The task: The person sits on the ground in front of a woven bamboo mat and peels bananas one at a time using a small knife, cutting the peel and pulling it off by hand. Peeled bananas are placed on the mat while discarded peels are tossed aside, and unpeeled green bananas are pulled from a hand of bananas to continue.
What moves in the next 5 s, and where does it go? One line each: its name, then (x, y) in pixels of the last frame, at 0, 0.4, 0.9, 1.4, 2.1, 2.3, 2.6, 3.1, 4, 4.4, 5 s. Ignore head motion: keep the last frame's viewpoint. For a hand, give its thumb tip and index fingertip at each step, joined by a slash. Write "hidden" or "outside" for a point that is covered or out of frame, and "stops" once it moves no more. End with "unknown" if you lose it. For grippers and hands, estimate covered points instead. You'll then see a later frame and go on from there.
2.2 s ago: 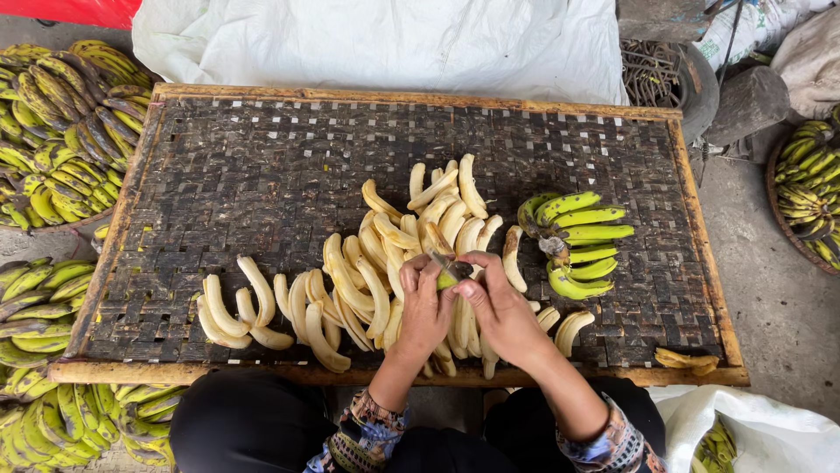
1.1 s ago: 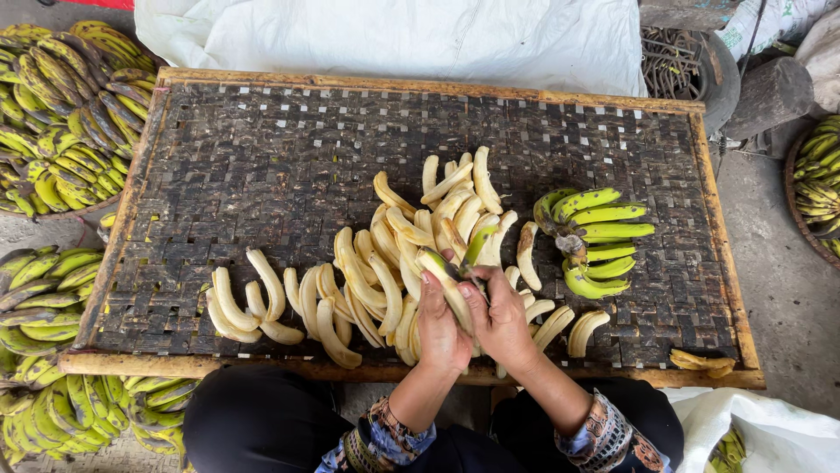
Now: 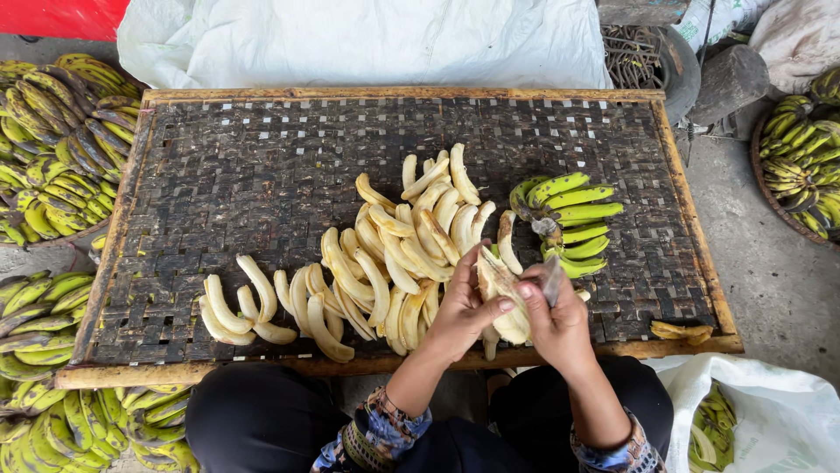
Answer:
small knife: (553, 280) (677, 337) (801, 395) (422, 334) (428, 327) (424, 314) (418, 294) (414, 261) (629, 181) (526, 192) (712, 173)
banana: (501, 300) (455, 294) (423, 281) (387, 282) (412, 286) (425, 289) (431, 293) (441, 299) (218, 279) (256, 259) (249, 275)
green banana peel: (505, 280) (771, 357) hidden hidden hidden hidden hidden hidden hidden hidden hidden
left hand: (510, 302)/(487, 243) (438, 253)/(464, 234) (397, 245)/(411, 232) (341, 258)/(355, 239) (375, 253)/(388, 241) (394, 255)/(407, 244) (399, 253)/(415, 244) (416, 257)/(425, 252) (211, 257)/(183, 257) (254, 238)/(237, 233) (371, 229)/(365, 214)
right hand: (525, 289)/(526, 279) (810, 364)/(805, 356) (796, 392)/(815, 394) (439, 348)/(434, 302) (448, 337)/(442, 299) (450, 328)/(444, 291) (449, 311)/(438, 277) (442, 278)/(432, 252) (591, 199)/(613, 198) (541, 201)/(555, 182) (642, 180)/(658, 191)

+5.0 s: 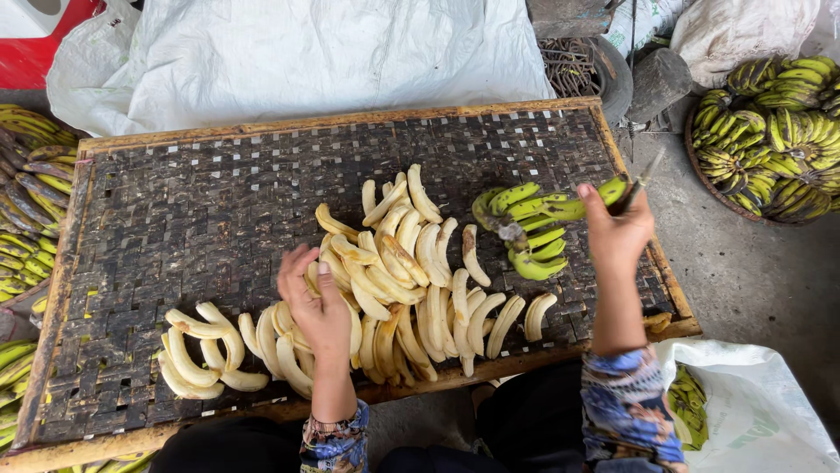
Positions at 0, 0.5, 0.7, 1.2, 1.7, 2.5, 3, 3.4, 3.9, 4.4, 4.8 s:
small knife: (643, 177) (462, 278) (439, 286) (431, 272) (454, 280) (456, 268) (458, 260) (504, 249) (474, 286) (440, 327) (411, 362)
banana: (577, 206) (430, 284) (418, 281) (428, 282) (427, 297) (409, 285) (416, 309) (437, 298) (392, 305) (391, 314) (380, 319)
green banana peel: hidden hidden hidden hidden hidden hidden (430, 300) (459, 279) (770, 410) hidden hidden
left hand: (326, 265)/(318, 251) (440, 298)/(431, 263) (429, 288)/(411, 256) (435, 290)/(423, 262) (448, 310)/(421, 277) (399, 289)/(405, 265) (404, 284)/(402, 267) (443, 296)/(429, 259) (365, 270)/(378, 261) (352, 283)/(368, 268) (341, 293)/(351, 277)
right hand: (583, 189)/(599, 198) (451, 300)/(449, 251) (450, 295)/(441, 254) (447, 289)/(451, 261) (460, 274)/(445, 273) (418, 303)/(433, 275) (437, 281)/(433, 278) (479, 270)/(476, 272) (789, 382)/(777, 388) (630, 350)/(624, 309) (423, 377)/(416, 333)

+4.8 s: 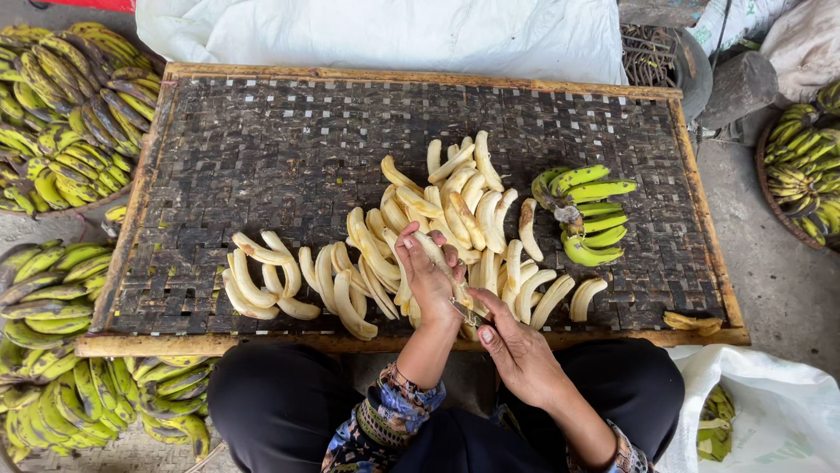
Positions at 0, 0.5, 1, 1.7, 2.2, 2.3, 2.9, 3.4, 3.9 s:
small knife: (469, 313) (462, 304) (457, 271) (491, 252) (619, 185) (640, 173) (551, 188) (606, 210) hidden
hand of green bananas: (583, 218) (583, 218) (583, 218) (583, 218) (583, 218) (582, 217) (574, 214) (573, 219) (566, 219)
banana: (442, 268) (457, 278) (472, 291) (444, 274) (256, 249) (258, 254) (275, 268) stops
banana: hidden hidden hidden hidden (606, 192) (602, 190) (575, 189) (586, 214) (572, 204)
left hand: (406, 239)/(416, 226) (426, 242)/(437, 232) (446, 249)/(463, 243) (421, 239)/(441, 229) (253, 231)/(233, 232) (244, 234)/(216, 232) (339, 210)/(325, 198) (512, 259)/(514, 240) (542, 260)/(542, 246)
right hand: (480, 328)/(474, 288) (481, 320)/(480, 283) (486, 292)/(479, 258) (457, 246)/(443, 221) (608, 188)/(636, 188) (604, 191)/(627, 184) (558, 199)/(585, 191) (591, 234)/(610, 229) (556, 197)/(570, 202)

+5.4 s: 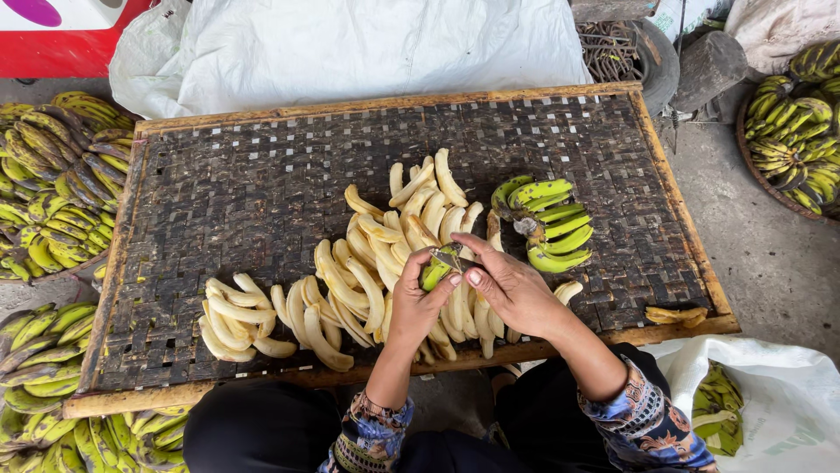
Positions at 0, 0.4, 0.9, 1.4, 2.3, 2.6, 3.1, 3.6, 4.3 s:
small knife: (453, 260) (446, 263) (497, 240) (452, 272) (486, 267) (507, 267) hidden hidden (427, 349)
banana: (440, 267) (443, 276) (402, 290) (419, 273) (452, 280) (471, 288) (426, 294) (418, 293) (396, 301)
green banana peel: hidden hidden (458, 251) hidden hidden (480, 265) (776, 338) hidden hidden
left hand: (459, 277)/(443, 253) (452, 282)/(440, 255) (411, 291)/(392, 271) (392, 273)/(407, 243) (448, 274)/(429, 235) (465, 284)/(459, 241) (402, 256)/(432, 250) (388, 255)/(396, 240) (354, 280)/(367, 257)
right hand: (471, 273)/(460, 235) (464, 279)/(468, 252) (503, 226)/(497, 243) (432, 299)/(450, 261) (463, 275)/(467, 265) (480, 276)/(479, 272) (791, 346)/(802, 341) (789, 367)/(802, 356) (440, 361)/(434, 317)

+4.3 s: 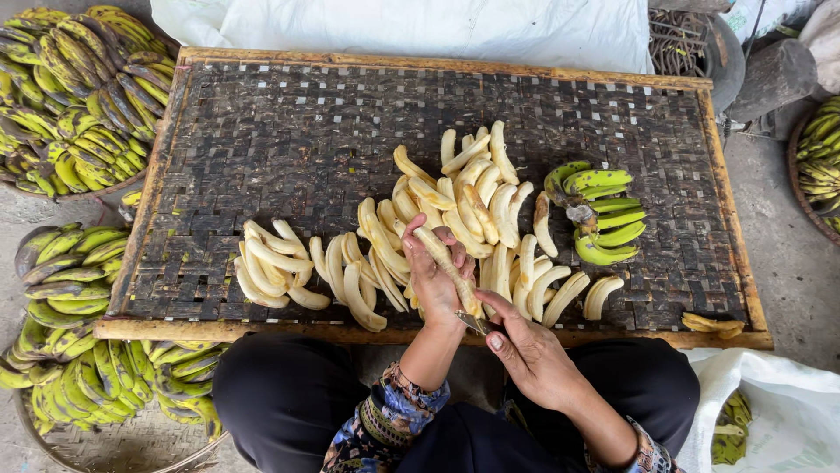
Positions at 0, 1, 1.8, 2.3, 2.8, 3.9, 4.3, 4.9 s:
small knife: (474, 322) (462, 293) (463, 254) (594, 142) (652, 147) (631, 186) (616, 183) (687, 181)
hand of green bananas: (596, 215) (596, 215) (596, 215) (596, 215) (588, 213) (601, 218) (610, 222) (612, 230)
banana: (448, 269) (470, 282) (473, 293) (356, 258) (264, 236) (278, 247) stops
banana: hidden hidden hidden hidden (586, 183) (603, 172) (628, 176) (675, 225)
left hand: (408, 242)/(421, 221) (439, 240)/(459, 234) (448, 246)/(461, 239) (327, 220)/(339, 217) (269, 216)/(244, 208) (338, 204)/(338, 195) (377, 205)/(376, 195) (479, 229)/(480, 217)
right hand: (488, 335)/(483, 291) (494, 310)/(485, 271) (478, 271)/(469, 243) (591, 152)/(630, 131) (602, 162)/(631, 170) (597, 190)/(605, 203) (626, 193)/(635, 183) (650, 197)/(643, 207)

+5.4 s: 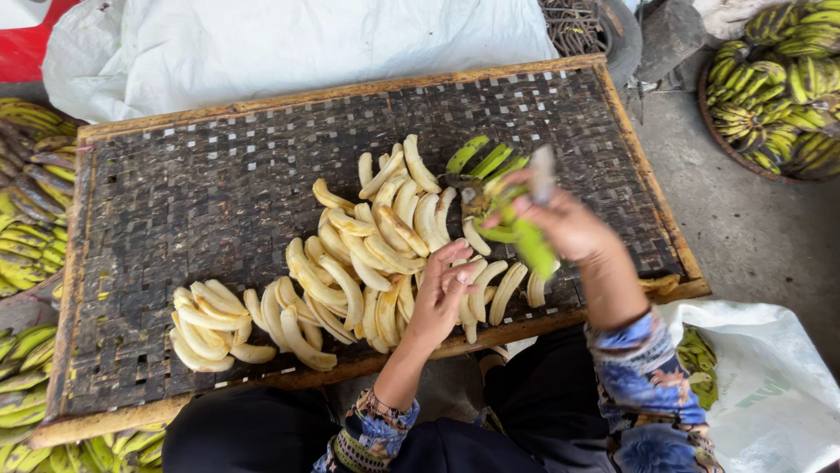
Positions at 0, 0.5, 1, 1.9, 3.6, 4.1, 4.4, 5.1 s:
small knife: (542, 177) (429, 250) (408, 290) (615, 174) hidden hidden hidden (405, 326)
hand of green bananas: (490, 184) (500, 198) stops
banana: (528, 236) (412, 273) (395, 271) (415, 280) (421, 285) (408, 284) (404, 285) (386, 286)
left hand: (463, 271)/(464, 246) (394, 249)/(412, 248) (371, 253)/(388, 255) (392, 250)/(422, 239) (395, 253)/(410, 230) (379, 251)/(395, 239) (371, 256)/(389, 243) (353, 263)/(358, 252)
right hand: (513, 204)/(499, 185) (437, 260)/(423, 221) (421, 298)/(407, 256) (616, 174)/(598, 175) (758, 272)/(762, 270) (744, 359)/(782, 373) (719, 266)/(698, 261) (418, 334)/(407, 295)

